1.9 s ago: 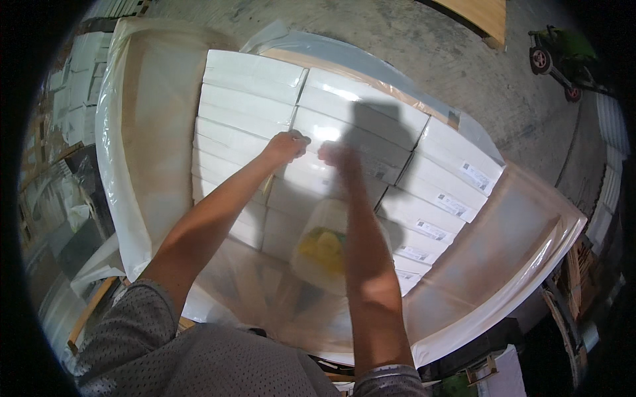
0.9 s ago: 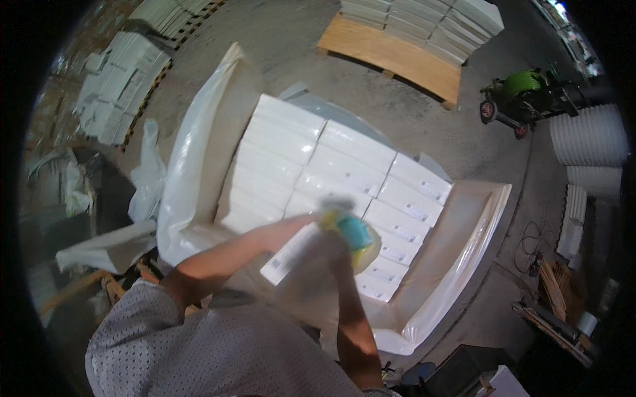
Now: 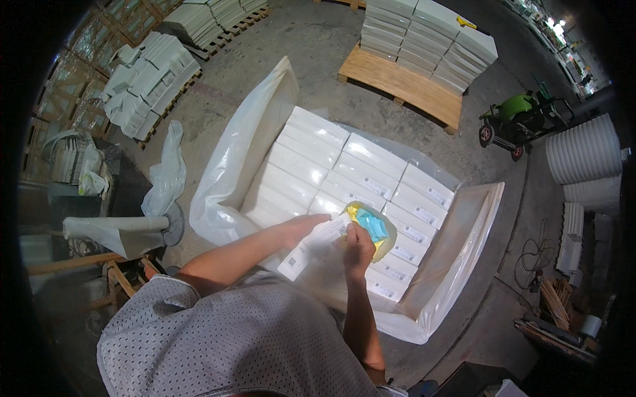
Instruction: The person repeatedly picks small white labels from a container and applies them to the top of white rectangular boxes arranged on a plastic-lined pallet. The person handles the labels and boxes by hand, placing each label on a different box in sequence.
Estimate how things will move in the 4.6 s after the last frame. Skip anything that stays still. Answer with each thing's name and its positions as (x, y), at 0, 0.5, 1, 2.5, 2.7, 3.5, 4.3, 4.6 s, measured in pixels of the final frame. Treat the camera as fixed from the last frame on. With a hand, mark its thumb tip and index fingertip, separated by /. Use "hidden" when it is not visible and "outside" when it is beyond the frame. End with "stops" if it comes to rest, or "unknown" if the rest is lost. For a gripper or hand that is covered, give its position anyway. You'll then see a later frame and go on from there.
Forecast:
white printed label: hidden hidden hidden hidden hidden (322, 242) (328, 243) (343, 237)
left hand: (331, 217)/(339, 234) (337, 227)/(339, 232) (336, 231)/(340, 231) (333, 234)/(333, 231) (331, 224)/(329, 222) (332, 225)/(329, 222) (333, 218)/(325, 213) (337, 219)/(337, 225)
right hand: (353, 227)/(350, 226) (356, 235)/(352, 235) (353, 234)/(344, 237) (340, 234)/(343, 237) (349, 230)/(346, 229) (339, 227)/(338, 231) (343, 222)/(348, 221) (352, 223)/(353, 223)

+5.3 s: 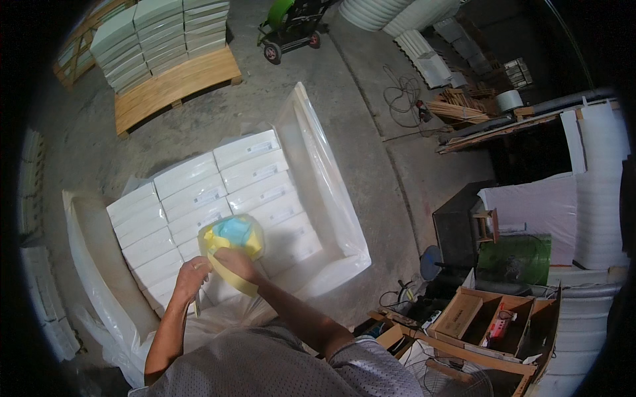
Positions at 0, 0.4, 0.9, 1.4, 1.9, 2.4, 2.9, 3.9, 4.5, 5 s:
stack of white labels: (197, 301) (207, 301) (219, 292) hidden hidden hidden hidden (188, 227) (176, 260) (196, 295)
white printed label: (233, 277) (246, 275) (274, 223) (241, 219) (221, 236) (209, 201) (206, 178) (209, 175) (192, 177) (192, 177)
yellow backing paper strip: (232, 277) (215, 251) (222, 250) (214, 241) hidden hidden hidden hidden hidden hidden
left hand: (210, 266)/(213, 265) (215, 259)/(217, 259) (216, 253)/(213, 255) (230, 241)/(231, 235) (212, 240)/(218, 235) (194, 212)/(200, 217) (196, 195)/(195, 194) (187, 194)/(186, 195) (172, 238)/(180, 239) (186, 262)/(196, 270)
right hand: (214, 260)/(217, 261) (240, 252)/(240, 257) (296, 217)/(294, 220) (257, 219)/(254, 221) (232, 231)/(232, 231) (230, 190)/(231, 190) (220, 174)/(220, 176) (186, 174)/(184, 179) (218, 173)/(216, 178) (196, 277)/(198, 271)

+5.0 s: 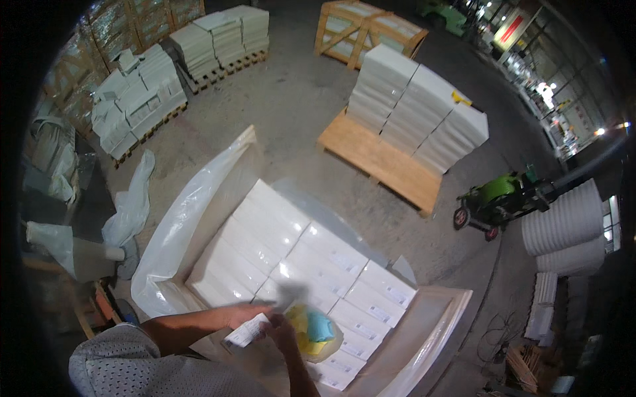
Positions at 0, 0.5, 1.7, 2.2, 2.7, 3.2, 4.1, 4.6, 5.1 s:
stack of white labels: (246, 331) (235, 355) (161, 349) (151, 347) (153, 359) (142, 338) (128, 303) (148, 318) (150, 297)
white printed label: hidden hidden (172, 354) (161, 352) (163, 361) (151, 338) (137, 306) (163, 323) (171, 321)
left hand: (272, 310)/(272, 324) (258, 333)/(265, 352) (187, 345)/(193, 344) (169, 342)/(177, 344) (168, 352)/(176, 348) (154, 332)/(161, 327) (142, 299)/(149, 297) (165, 310)/(168, 303) (179, 297)/(186, 298)
right hand: (262, 323)/(267, 319) (260, 347)/(257, 343) (186, 348)/(188, 350) (177, 352)/(175, 348) (175, 359)/(178, 355) (163, 337)/(166, 336) (148, 307)/(156, 307) (177, 313)/(180, 311) (177, 301)/(185, 301)

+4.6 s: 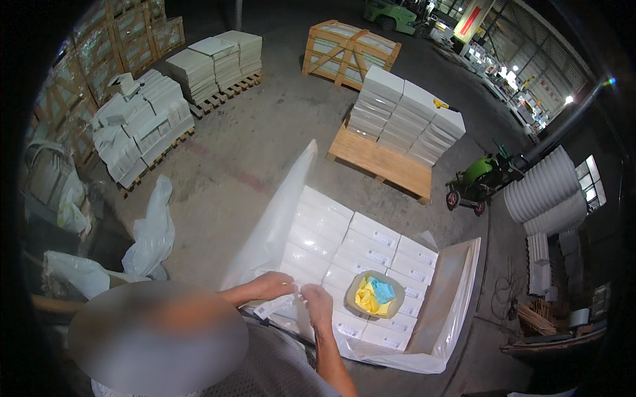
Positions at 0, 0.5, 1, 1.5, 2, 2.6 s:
stack of white labels: (270, 308) (260, 291) (298, 296) (330, 298) (356, 299) (300, 285)
white printed label: (288, 306) (294, 301) (301, 295) (355, 315) (343, 320) (330, 307)
yellow backing paper strip: hidden (285, 301) (293, 293) (351, 266) (382, 292) hidden
left hand: (297, 288)/(289, 286) (300, 277)/(301, 279) (305, 278)/(304, 279) (341, 258)/(339, 258) (383, 290)/(380, 293) (338, 295)/(331, 296)
right hand: (306, 289)/(303, 288) (306, 276)/(307, 277) (313, 282)/(310, 284) (358, 322)/(355, 322) (357, 326)/(354, 325) (346, 313)/(344, 315)

